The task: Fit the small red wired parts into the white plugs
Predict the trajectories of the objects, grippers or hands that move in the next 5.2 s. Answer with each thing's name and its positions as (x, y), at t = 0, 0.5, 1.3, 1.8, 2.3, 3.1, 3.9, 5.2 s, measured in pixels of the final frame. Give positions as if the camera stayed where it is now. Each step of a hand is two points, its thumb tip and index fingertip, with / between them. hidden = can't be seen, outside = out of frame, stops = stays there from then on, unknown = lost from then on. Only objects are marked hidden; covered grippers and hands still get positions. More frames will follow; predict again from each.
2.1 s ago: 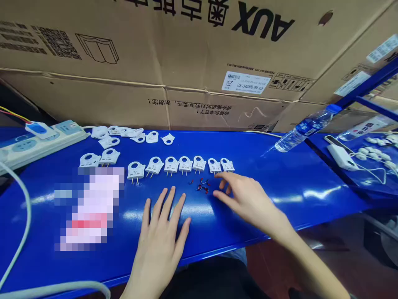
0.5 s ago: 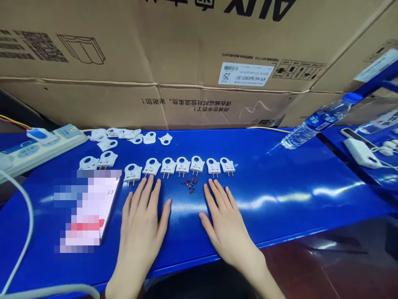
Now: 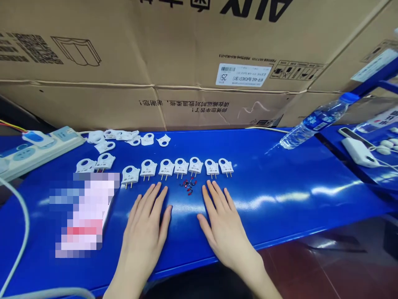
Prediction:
small red wired part: hidden hidden hidden hidden (192, 189) (219, 164) (226, 157) (227, 162)
left hand: (170, 206)/(169, 186) (138, 232)/(157, 188) (179, 219)/(176, 192) stops
right hand: (198, 213)/(201, 186) (239, 211)/(237, 178) (203, 201)/(195, 181) (200, 204)/(193, 184) (202, 202)/(191, 187) (225, 167)/(218, 167) (230, 158)/(223, 154) (227, 162)/(222, 153)

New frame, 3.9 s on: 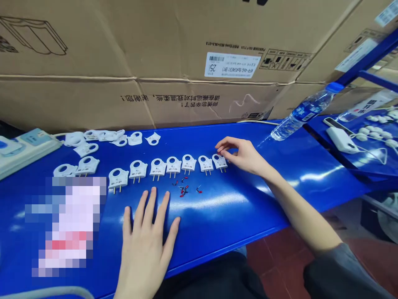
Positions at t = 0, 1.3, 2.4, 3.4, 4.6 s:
right hand: (223, 153)/(216, 149) (220, 157)/(215, 149) (220, 167)/(212, 155) (220, 167)/(210, 154) (199, 192)/(197, 190)

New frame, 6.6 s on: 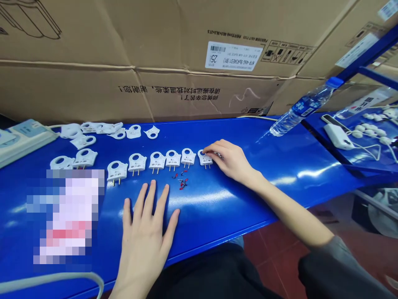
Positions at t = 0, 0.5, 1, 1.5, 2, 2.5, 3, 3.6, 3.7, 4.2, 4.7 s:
white plug: (188, 157) (188, 157) (188, 157) (188, 157) (188, 157) (188, 157) (187, 161) (175, 192) (176, 193) (175, 195) (179, 192)
right hand: (209, 153)/(203, 154) (206, 155)/(201, 156) (207, 152)/(203, 154) (202, 166)/(201, 157) (203, 165)/(201, 158) (196, 170)/(189, 163) (193, 168)/(191, 169) (184, 204)/(182, 198) (187, 195)/(183, 190) (195, 186)/(188, 182) (195, 182)/(189, 181)

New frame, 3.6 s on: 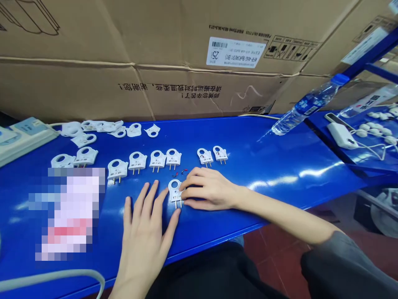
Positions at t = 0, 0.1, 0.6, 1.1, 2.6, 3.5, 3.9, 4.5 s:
white plug: (175, 191) (176, 191) (175, 194) (179, 191) (185, 196) stops
small red wired part: hidden hidden (188, 181) (189, 182) (187, 194) stops
left hand: (177, 210)/(169, 189) (176, 210)/(170, 187) (177, 214)/(174, 199) (180, 209)/(178, 194) (185, 213)/(180, 198) (187, 215)/(184, 197) (187, 215)/(184, 196) (186, 214)/(184, 191)
right hand: (184, 203)/(182, 197) (187, 194)/(183, 189) (195, 185)/(188, 181) (195, 181)/(190, 180) (192, 197)/(190, 194) (190, 196)/(192, 194) (190, 197)/(190, 190) (191, 209)/(184, 183)

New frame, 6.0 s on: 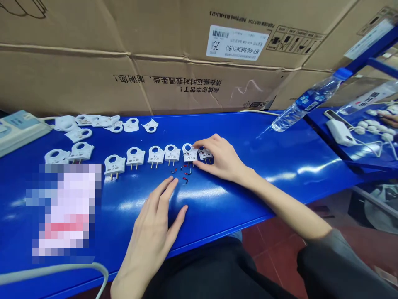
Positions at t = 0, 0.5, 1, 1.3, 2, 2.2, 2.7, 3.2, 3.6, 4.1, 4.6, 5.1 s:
white plug: (172, 153) (172, 153) (172, 153) (172, 154) (179, 189) (179, 189) (178, 188) (180, 189) (180, 190) (181, 191) (183, 194) (180, 188)
small red wired part: (185, 180) (185, 180) (185, 180) (185, 180) (185, 180) (185, 180) (185, 177) (182, 183) (179, 185) (180, 189) stops
left hand: (184, 206)/(178, 178) (184, 206)/(179, 179) (184, 207)/(181, 182) (183, 206)/(179, 180) (176, 204)/(175, 193) (176, 202)/(176, 193) (175, 203)/(177, 194) (174, 203)/(179, 195) (174, 203)/(180, 196) (173, 205)/(181, 196) (174, 206)/(185, 197) (172, 204)/(179, 195)
right hand: (195, 162)/(193, 149) (192, 159)/(188, 148) (173, 161)/(168, 141) (174, 161)/(167, 144) (183, 201)/(175, 175) (189, 183)/(185, 172) (189, 176)/(189, 173) (186, 185)/(185, 182) (185, 187)/(180, 183) (185, 189)/(179, 186) (182, 191)/(177, 186) (182, 194)/(176, 179)

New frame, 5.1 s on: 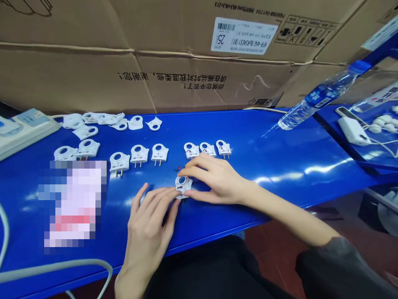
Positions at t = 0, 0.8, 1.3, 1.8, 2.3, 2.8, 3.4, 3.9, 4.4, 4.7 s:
white plug: (183, 186) (181, 171) (176, 151) stops
white plug: (159, 153) (159, 153) (159, 153) (159, 153) (156, 158) (167, 194) (170, 201) (171, 204) (178, 206) (177, 206)
small red wired part: (180, 187) (178, 172) (174, 151) stops
small red wired part: hidden hidden hidden hidden hidden hidden (188, 192) (194, 195) (183, 203) (179, 204)
left hand: (175, 202)/(182, 194) (174, 199)/(172, 184) (179, 201)/(178, 185) (179, 201)/(179, 185) (168, 195)/(163, 180) (163, 206)/(158, 181) (173, 214)/(168, 196) (173, 216)/(166, 203) (178, 220)/(171, 203) (179, 219)/(172, 200)
right hand: (185, 193)/(179, 177) (185, 182)/(173, 161) (180, 159)/(172, 140) (165, 161)/(160, 138) (158, 166)/(150, 145) (171, 210)/(158, 178) (201, 195)/(187, 182) (199, 194)/(194, 196) (185, 201)/(180, 197) (182, 201)/(176, 198)

